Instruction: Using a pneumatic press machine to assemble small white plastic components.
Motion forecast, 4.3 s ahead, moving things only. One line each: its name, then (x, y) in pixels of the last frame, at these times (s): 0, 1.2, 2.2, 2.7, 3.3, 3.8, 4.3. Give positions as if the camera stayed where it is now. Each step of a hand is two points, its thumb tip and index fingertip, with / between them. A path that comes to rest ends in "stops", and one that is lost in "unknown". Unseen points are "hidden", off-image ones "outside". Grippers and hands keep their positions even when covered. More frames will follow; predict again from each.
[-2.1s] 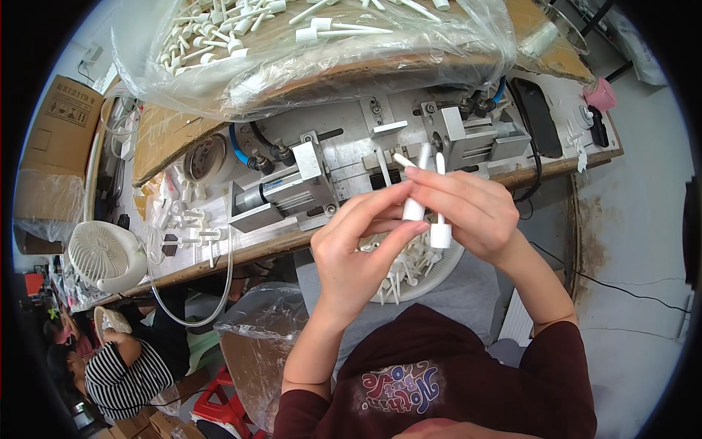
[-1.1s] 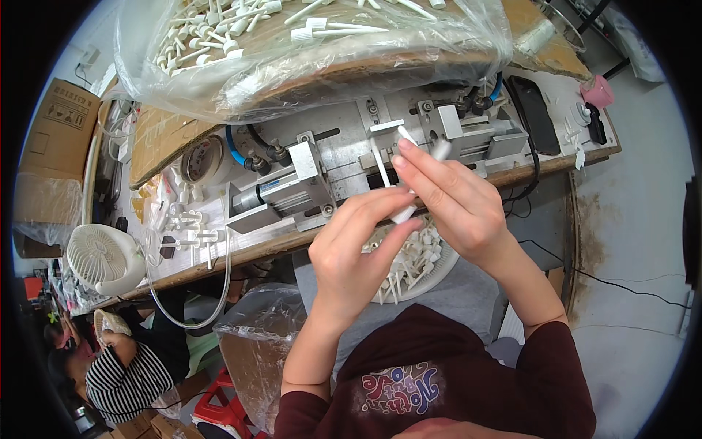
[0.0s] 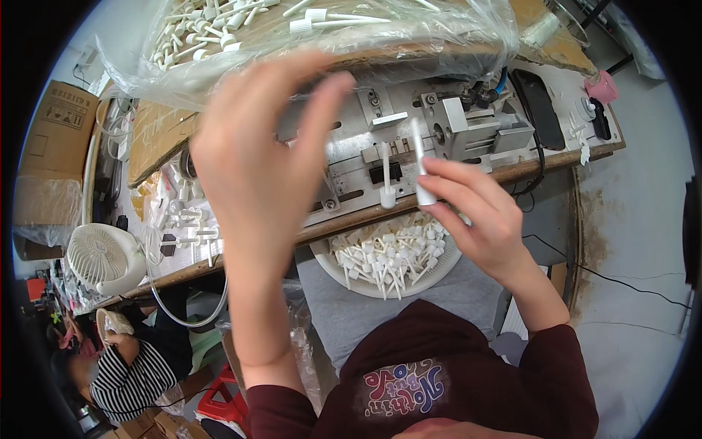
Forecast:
white plastic nozzle cap: hidden (351, 147) (381, 153) (384, 179) (380, 156) hidden hidden
white plastic nozzle cap: hidden hidden (384, 53) (455, 144) (442, 190) (357, 187) (381, 183)
left hand: (336, 89)/(326, 54) (363, 193)/(359, 155) (409, 211)/(396, 167) (394, 215)/(391, 189) (400, 209)/(398, 181) (371, 218)/(366, 193) (386, 220)/(386, 194)
right hand: (431, 205)/(426, 182) (329, 6)/outside (414, 44)/(403, 26) (442, 155)/(439, 130) (431, 167)/(443, 180) outside outside

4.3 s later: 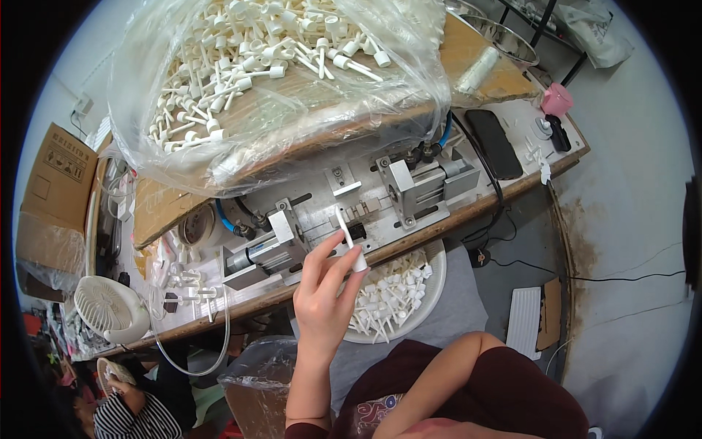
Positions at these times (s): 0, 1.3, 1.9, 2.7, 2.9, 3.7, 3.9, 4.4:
white plastic nozzle cap: (351, 241) (357, 221) hidden hidden hidden hidden hidden hidden
white plastic nozzle cap: hidden hidden hidden hidden hidden (321, 153) (325, 242) (349, 223)
white plastic nozzle cap: hidden hidden hidden hidden hidden (369, 141) (385, 238) (433, 236)
white plastic nozzle cap: hidden hidden hidden hidden hidden (350, 144) (370, 236) (422, 233)
left hand: (359, 272)/(355, 250) (373, 266)/(368, 245) (404, 338)/(400, 308) (403, 330)/(406, 310) (401, 330)/(402, 311) (354, 272)/(335, 246) (370, 266)/(355, 243) (362, 264)/(361, 246)
right hand: outside (242, 79)/(257, 44) (210, 99)/(241, 50) (310, 88)/(284, 71) (331, 101)/(344, 77) (342, 173)/(341, 169) (362, 252)/(355, 246) (405, 241)/(387, 243)

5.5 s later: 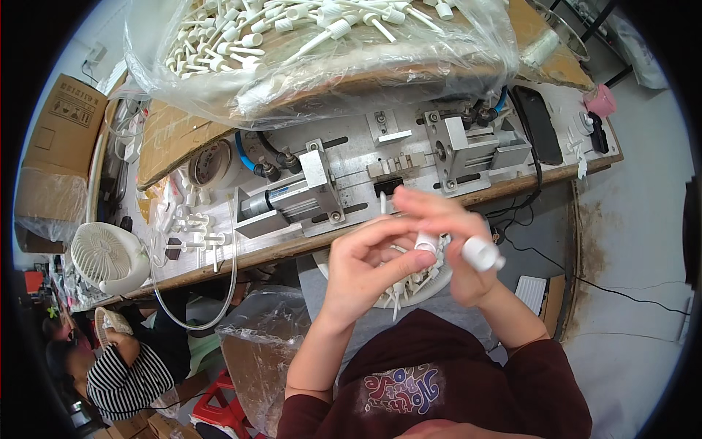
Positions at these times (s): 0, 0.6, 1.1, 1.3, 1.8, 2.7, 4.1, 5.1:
white plastic nozzle cap: (426, 243) (386, 165) (391, 187) hidden hidden hidden hidden hidden
white plastic nozzle cap: (478, 254) (486, 216) (436, 255) (407, 220) (386, 164) hidden hidden hidden
white plastic nozzle cap: hidden (482, 232) (449, 257) (463, 240) (488, 216) (384, 172) hidden hidden
white plastic nozzle cap: hidden hidden hidden hidden hidden hidden (395, 156) (390, 182)
white plastic nozzle cap: hidden hidden hidden hidden hidden hidden (428, 209) (466, 257)
white plastic nozzle cap: hidden hidden hidden hidden hidden hidden (436, 171) (477, 220)
white plastic nozzle cap: hidden hidden hidden hidden hidden hidden (432, 133) (492, 197)
left hand: (425, 261)/(423, 227) (394, 215)/(396, 193) (434, 276)/(437, 233) (417, 262)/(411, 225) (398, 216)/(396, 194) (397, 223)/(392, 204) (404, 237)/(398, 200) (399, 223)/(396, 197)
right hand: (458, 242)/(418, 217) (448, 213)/(434, 195) (442, 218)/(422, 185) (451, 201)/(444, 159) (495, 203)/(464, 211) (375, 18)/outside (415, 194)/(405, 177) (454, 243)/(457, 232)

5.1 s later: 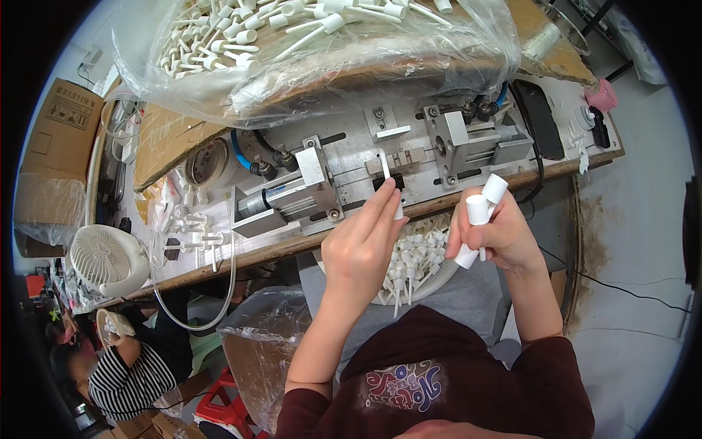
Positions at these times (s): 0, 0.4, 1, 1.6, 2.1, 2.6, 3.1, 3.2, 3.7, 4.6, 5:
white plastic nozzle cap: (389, 179) (383, 161) (391, 189) hidden hidden hidden hidden hidden hidden hidden hidden
white plastic nozzle cap: (467, 255) (439, 226) (424, 238) (402, 221) (383, 161) (384, 172) hidden hidden hidden hidden hidden
white plastic nozzle cap: (478, 216) (473, 215) (454, 213) (498, 166) (484, 210) (443, 235) (363, 230) (336, 230) (347, 238) (505, 165) (572, 116)
white plastic nozzle cap: (493, 193) (502, 214) (482, 214) (527, 163) (516, 236) (458, 260) (424, 198) (403, 198) (384, 161) hidden hidden
left hand: (399, 220)/(395, 193) (397, 211)/(395, 190) (417, 258)/(421, 218) (410, 265)/(406, 235) (399, 211)/(396, 192) (431, 247)/(416, 195) (364, 227)/(370, 204) (354, 229)/(367, 214) (373, 259)/(348, 190) (428, 266)/(389, 191) (414, 271)/(401, 208)
right hand: (455, 240)/(458, 229) (460, 227)/(450, 219) (447, 222)/(433, 222) (486, 174)/(471, 168) (464, 208)/(466, 189) (446, 229)/(446, 208) (407, 238)/(413, 200) (408, 231)/(408, 202) (409, 213)/(399, 198) (527, 166)/(524, 161) (565, 120)/(569, 117)

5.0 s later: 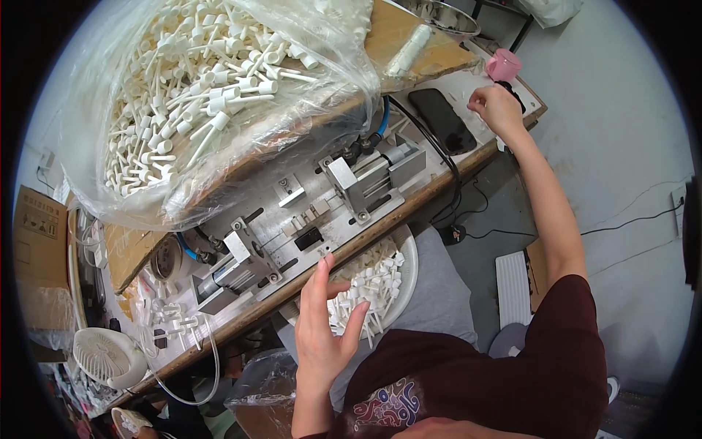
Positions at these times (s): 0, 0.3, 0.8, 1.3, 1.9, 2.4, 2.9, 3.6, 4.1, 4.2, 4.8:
white plastic nozzle cap: (212, 132) (212, 132) (219, 120) (228, 168) (304, 229) (301, 220) hidden hidden hidden hidden hidden
white plastic nozzle cap: hidden hidden hidden hidden hidden (283, 153) (298, 247) (297, 220) (304, 237) (304, 237) hidden
white plastic nozzle cap: hidden hidden hidden hidden hidden (331, 96) (343, 214) (365, 216) (339, 242) (342, 244) (299, 221)
white plastic nozzle cap: hidden hidden hidden (245, 108) (282, 55) (351, 113) (363, 224) (387, 230) (373, 255) (366, 263) (412, 242)
white plastic nozzle cap: hidden hidden hidden hidden hidden hidden hidden (383, 285) (395, 312) (393, 316) (377, 272)
left hand: (357, 304)/(316, 257) (346, 310)/(296, 272) (231, 131)/(217, 119) (244, 175)/(222, 162) (328, 267)/(319, 248) (326, 260)/(317, 242) (317, 262)/(307, 231) (324, 260)/(318, 240) (356, 282)/(349, 255) (355, 284)/(346, 259) (328, 258)/(318, 240)
right hand: (471, 108)/(474, 103) (473, 91)/(479, 79) (244, 108)/(222, 93) (256, 118)/(240, 99) (269, 69)/(292, 59) (313, 139)/(305, 132) (338, 243)/(324, 234) (365, 242)/(349, 255) (354, 271)/(355, 294) (349, 276)/(356, 298) (373, 256)/(361, 246)

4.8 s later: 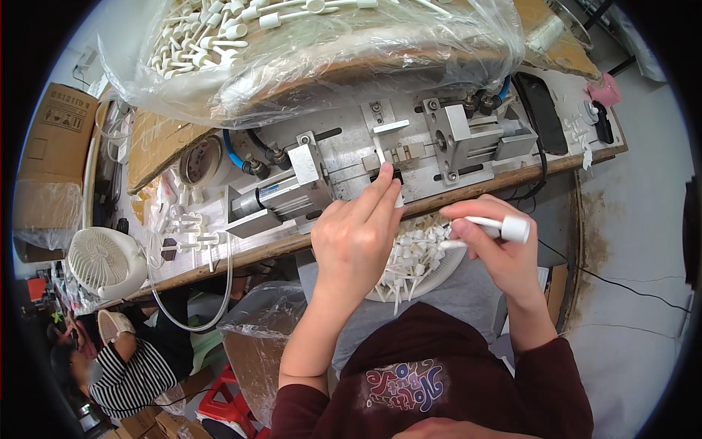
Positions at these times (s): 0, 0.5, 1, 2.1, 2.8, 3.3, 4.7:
white plastic nozzle cap: (382, 157) (389, 177) hidden hidden hidden hidden hidden
white plastic nozzle cap: (502, 226) (445, 236) (381, 157) hidden hidden hidden hidden
white plastic nozzle cap: (454, 244) (462, 225) (468, 206) (384, 163) (383, 176) hidden hidden
white plastic nozzle cap: hidden hidden (450, 194) (456, 189) (548, 191) (601, 146) hidden
left hand: (397, 208)/(395, 185) (443, 272)/(443, 236) (396, 208)/(395, 187) (395, 217)/(396, 194) (390, 207)/(390, 186) (411, 285)/(412, 253) (403, 302)/(406, 276)
right hand: (455, 225)/(447, 210) (443, 218)/(436, 176) (477, 187)/(455, 160) (460, 192)/(453, 173) (560, 180)/(546, 168) (594, 141)/(598, 142) (287, 28)/(266, 13)

